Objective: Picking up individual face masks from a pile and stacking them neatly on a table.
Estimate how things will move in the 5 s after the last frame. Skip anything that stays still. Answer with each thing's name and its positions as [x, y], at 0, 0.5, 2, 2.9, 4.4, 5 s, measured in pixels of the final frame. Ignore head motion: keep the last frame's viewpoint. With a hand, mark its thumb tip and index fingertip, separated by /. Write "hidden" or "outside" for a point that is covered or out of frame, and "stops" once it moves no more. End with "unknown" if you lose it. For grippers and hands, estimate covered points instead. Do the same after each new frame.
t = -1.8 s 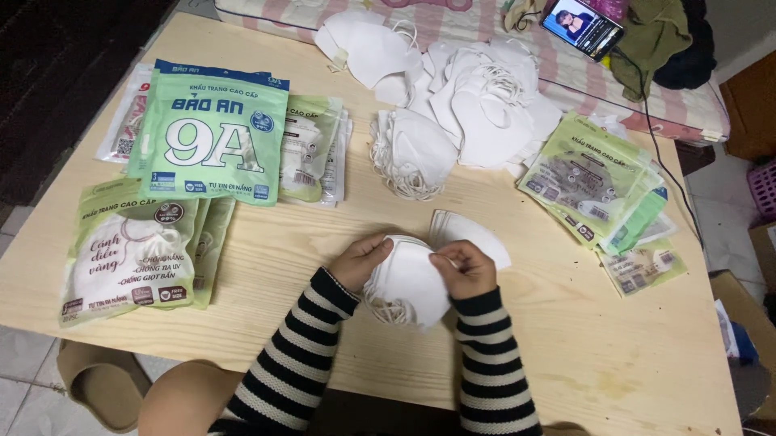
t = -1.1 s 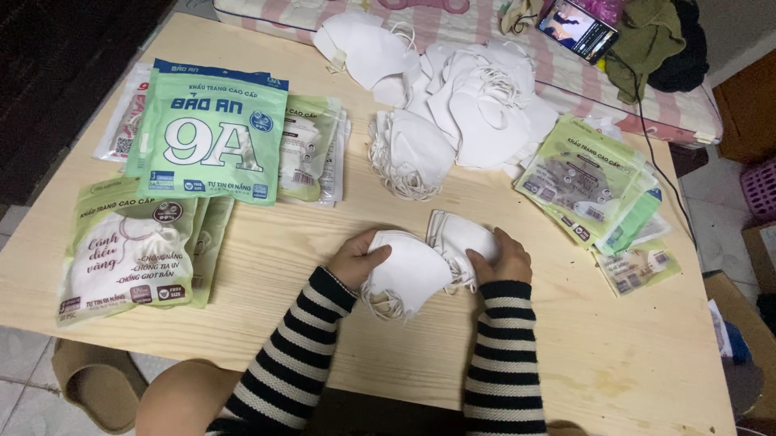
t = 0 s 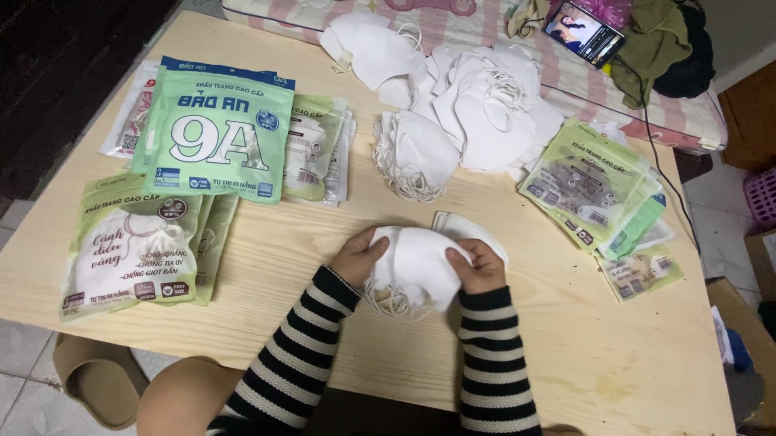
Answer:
white face mask: [473, 234] [473, 234] [427, 265] hidden hidden hidden
white face mask: hidden hidden [474, 236] [467, 244] [413, 258] [450, 256]
right hand: [452, 248]/[456, 244] [457, 243]/[462, 242] [448, 255]/[453, 255] [475, 256]/[501, 235] [439, 243]/[447, 241] [483, 241]/[488, 240]

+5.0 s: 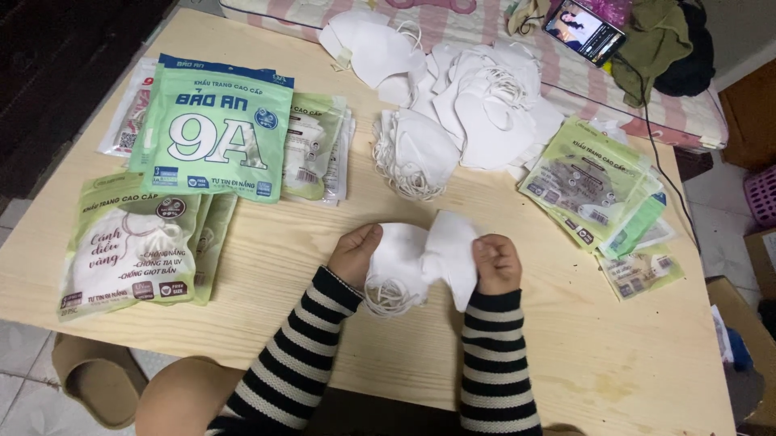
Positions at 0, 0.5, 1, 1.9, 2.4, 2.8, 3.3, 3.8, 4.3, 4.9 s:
white face mask: [451, 254] [415, 261] hidden hidden hidden hidden hidden hidden hidden hidden
white face mask: [469, 231] [469, 231] [466, 241] [423, 257] [413, 262] [461, 251] [416, 265] hidden hidden hidden
white face mask: hidden hidden hidden [461, 230] [461, 230] [461, 230] [461, 230] [463, 240] [496, 228] [418, 261]
left hand: [382, 223]/[395, 231] [389, 233]/[400, 233] [386, 233]/[396, 231] [387, 228]/[398, 230] [392, 228]/[401, 231] [389, 231]/[397, 231] [394, 235]/[403, 235] [394, 238]/[402, 238] [391, 237]/[399, 240] [383, 223]/[398, 231]
right hand: [484, 239]/[490, 239] [456, 240]/[460, 240] [477, 250]/[502, 231] [458, 246]/[468, 244] [447, 249]/[454, 250] [486, 240]/[494, 238] [469, 240]/[473, 241] [477, 252]/[495, 237] [525, 240]/[537, 237] [448, 248]/[450, 244]

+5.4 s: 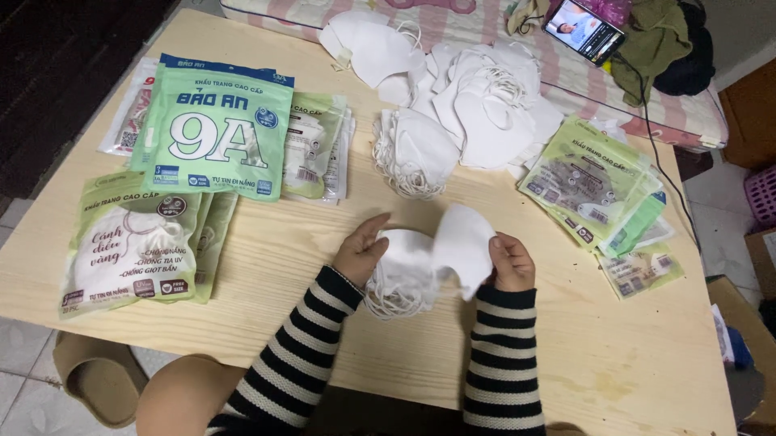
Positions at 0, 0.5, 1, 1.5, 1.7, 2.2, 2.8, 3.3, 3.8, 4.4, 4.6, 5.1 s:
stack of white face masks: [400, 274] [406, 271] [396, 270] [478, 245] [485, 244] [490, 249] stops
small bunch of white face masks: hidden hidden [363, 218] [396, 248] [400, 254] [399, 253] [405, 262] stops
white face mask: [463, 246] [411, 262] hidden hidden hidden hidden hidden hidden hidden hidden hidden hidden
white face mask: hidden hidden hidden hidden hidden [501, 234] [411, 260] hidden hidden hidden hidden hidden
white face mask: hidden hidden hidden hidden hidden hidden [500, 238] [492, 238] [494, 236] [415, 257] [414, 256] hidden
left hand: [382, 237]/[385, 217] [392, 238]/[396, 235] [330, 205]/[337, 199] [368, 219]/[376, 219] [374, 226]/[383, 227] [372, 228]/[384, 227] [390, 230]/[404, 230] [387, 232]/[402, 231] [383, 231]/[395, 229] [382, 228]/[396, 228] [386, 228]/[400, 228] [386, 233]/[396, 228]
right hand: [496, 239]/[497, 234] [440, 246]/[440, 244] [398, 269]/[424, 228] [490, 246]/[507, 217] [501, 242]/[515, 217] [520, 231]/[533, 227] [424, 244]/[430, 243] [494, 245]/[521, 229] [511, 236]/[523, 235] [427, 250]/[437, 234] [427, 248]/[437, 234] [494, 244]/[525, 227]

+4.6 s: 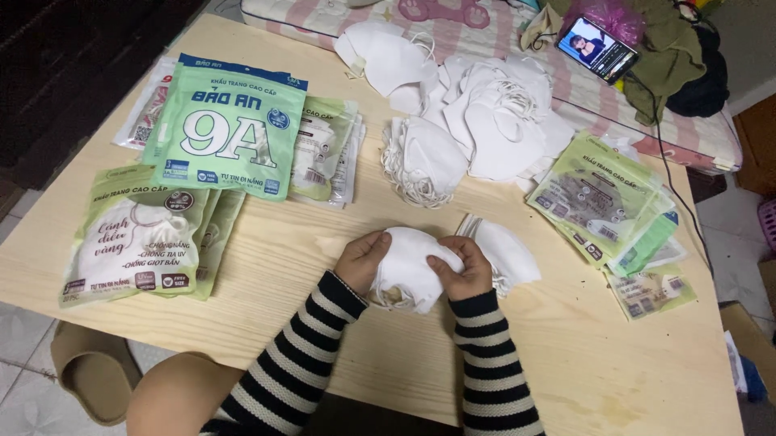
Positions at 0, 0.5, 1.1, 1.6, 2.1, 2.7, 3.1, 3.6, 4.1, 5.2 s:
white face mask: [507, 252] [498, 249] [499, 251] [430, 264] [417, 260] [444, 262] [414, 270] hidden hidden hidden
white face mask: hidden hidden hidden hidden hidden hidden [504, 251] [494, 249] [488, 246] [421, 267]
left hand: [392, 233]/[405, 234] [392, 239]/[401, 234] [393, 238]/[401, 235] [391, 238]/[399, 233] [391, 233]/[403, 236] [387, 234]/[397, 232] [405, 242]/[412, 238] [400, 243]/[408, 243] stops
right hand: [431, 255]/[443, 242] [500, 256]/[532, 240] [525, 247]/[536, 246] [459, 247]/[470, 244] [446, 247]/[454, 248] [474, 246]/[483, 244] [434, 252]/[442, 251] [499, 257]/[525, 243] [515, 242]/[524, 242] [496, 255]/[523, 241]

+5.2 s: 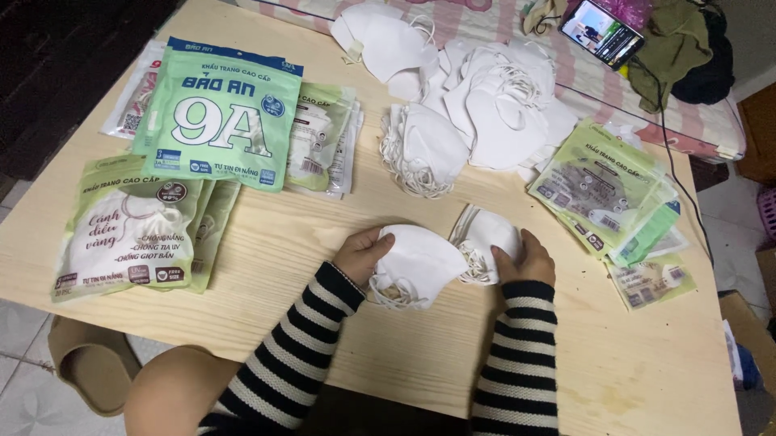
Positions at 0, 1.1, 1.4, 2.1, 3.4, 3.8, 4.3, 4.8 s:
white face mask: [492, 239] [419, 258] [421, 261] hidden hidden hidden hidden hidden
right hand: [496, 246]/[524, 232] [431, 248]/[440, 252] [499, 234]/[505, 233] [492, 248]/[533, 225] [492, 247]/[525, 231] [492, 247]/[524, 229] [508, 247]/[521, 243] [514, 233]/[524, 236]

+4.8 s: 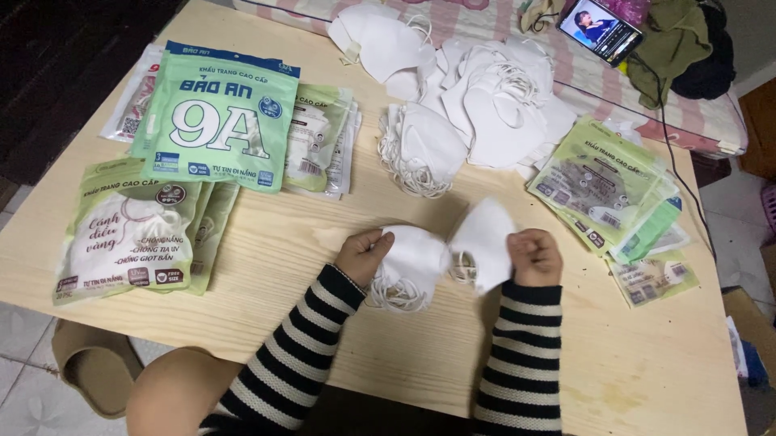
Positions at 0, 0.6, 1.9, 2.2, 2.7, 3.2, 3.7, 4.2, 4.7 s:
small bunch of white face masks: [407, 265] [415, 273] [415, 267] [405, 266] [418, 273] [417, 273] [416, 271] [407, 267] [419, 280]
white face mask: [484, 243] [423, 266] hidden hidden hidden hidden hidden hidden hidden
white face mask: hidden [497, 238] [494, 240] [462, 265] [425, 268] hidden hidden hidden hidden
white face mask: hidden hidden hidden hidden hidden [488, 244] [494, 246] [475, 270] [426, 275]
left hand: [392, 235]/[401, 236] [405, 240]/[410, 245] [396, 236]/[401, 240] [396, 235]/[403, 242] [404, 242]/[410, 244] [401, 240]/[405, 241] [402, 239]/[406, 238] [403, 236]/[407, 236] [409, 236]/[411, 254]
right hand: [514, 232]/[524, 235] [445, 244]/[453, 241] [529, 233]/[538, 236] [480, 247]/[489, 242] [463, 239]/[470, 233] [495, 251]/[517, 235] [525, 235]/[535, 232] [506, 249]/[514, 239] [448, 252]/[452, 246]

